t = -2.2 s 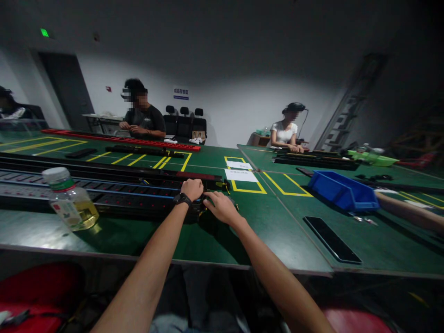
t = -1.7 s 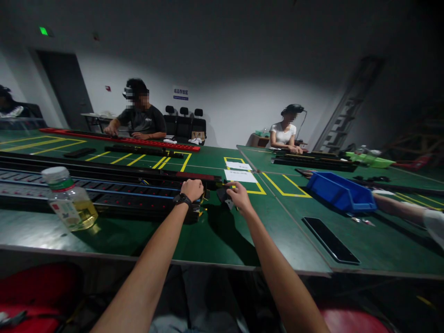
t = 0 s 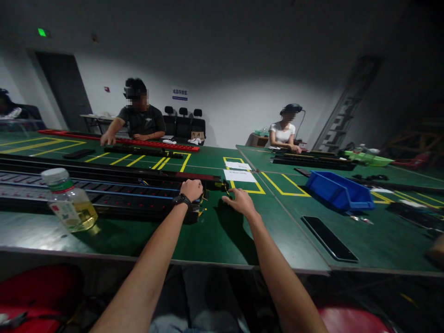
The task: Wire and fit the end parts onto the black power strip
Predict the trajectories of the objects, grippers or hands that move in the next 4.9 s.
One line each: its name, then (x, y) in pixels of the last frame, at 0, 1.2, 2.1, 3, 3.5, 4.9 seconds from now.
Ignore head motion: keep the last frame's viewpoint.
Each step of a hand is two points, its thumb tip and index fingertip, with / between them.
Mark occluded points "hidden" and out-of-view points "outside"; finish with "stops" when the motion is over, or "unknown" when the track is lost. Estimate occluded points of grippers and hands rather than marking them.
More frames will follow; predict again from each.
left hand: (200, 185)/(201, 187) (199, 185)/(201, 188) (198, 183)/(199, 187) (206, 185)/(207, 187) (209, 184)/(210, 185) (210, 190)/(206, 183)
right hand: (224, 198)/(229, 192) (207, 200)/(202, 195) (203, 197)/(201, 198) (210, 182)/(209, 185) (214, 180)/(214, 181) (242, 200)/(244, 205)

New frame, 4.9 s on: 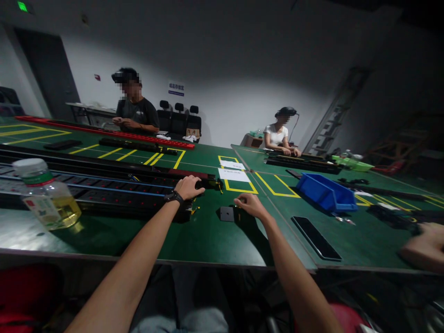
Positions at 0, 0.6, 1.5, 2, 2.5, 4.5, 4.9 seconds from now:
flat black cover piece: hidden (209, 184) (221, 187) (242, 195) (245, 197) hidden hidden
small black terminal block: hidden hidden hidden hidden hidden (212, 182) (220, 186)
left hand: (204, 189)/(200, 182) (203, 189)/(201, 181) (196, 185)/(200, 186) (197, 186)/(199, 185) (197, 184)/(196, 183) (189, 230)/(191, 230) (186, 232)/(190, 230)
right hand: (235, 200)/(237, 204) (212, 191)/(212, 186) (228, 185)/(224, 182) (248, 193)/(244, 189) (242, 192)/(246, 195) (217, 183)/(216, 186) (222, 184)/(222, 190)

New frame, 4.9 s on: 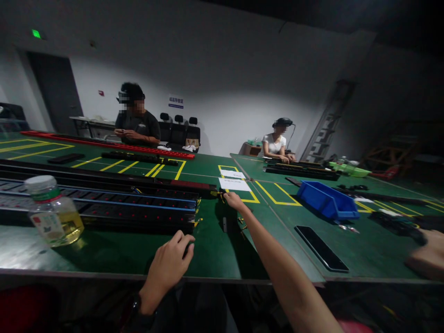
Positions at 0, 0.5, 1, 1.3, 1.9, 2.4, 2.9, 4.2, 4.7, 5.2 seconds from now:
small black terminal block: (222, 195) (225, 197) (221, 195) (234, 195) stops
left hand: (190, 244)/(194, 243) (190, 246)/(194, 244) (190, 247)/(195, 246) (195, 247)/(196, 250) (216, 249)/(214, 251) (210, 241)/(208, 242) (183, 241)/(179, 252) stops
right hand: (224, 193)/(224, 200) (228, 196)/(230, 199) (222, 202)/(223, 201) (239, 206)/(239, 209) (240, 212)/(240, 214) (241, 212)/(240, 214) (240, 211)/(239, 213) (238, 208)/(240, 213) (246, 202)/(246, 205) (240, 203)/(240, 206)

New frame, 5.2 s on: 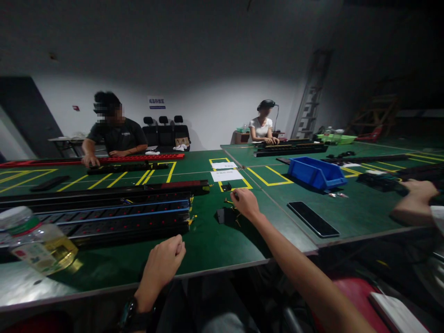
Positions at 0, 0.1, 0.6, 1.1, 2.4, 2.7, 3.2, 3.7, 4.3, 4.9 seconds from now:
gray square end plate: (225, 216) (224, 215) (222, 213) (221, 211) (224, 206) (223, 209) (222, 209) (223, 208) stops
right hand: (232, 194)/(233, 197) (223, 200)/(225, 201) (214, 208)/(222, 205) (215, 212)/(221, 209) (220, 201)/(222, 201) (215, 208)/(222, 202) (218, 213)/(220, 203) (216, 213)/(221, 205) (218, 212)/(222, 202) (219, 210)/(221, 201)

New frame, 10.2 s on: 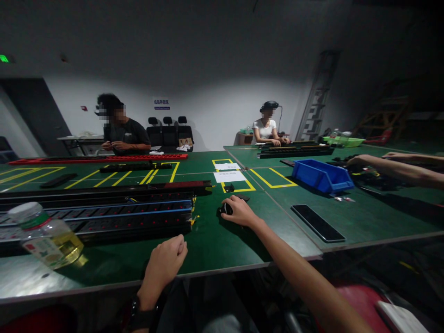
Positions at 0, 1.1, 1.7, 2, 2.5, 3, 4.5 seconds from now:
right hand: (223, 215)/(222, 205) (245, 196)/(245, 200) (249, 196)/(249, 199) stops

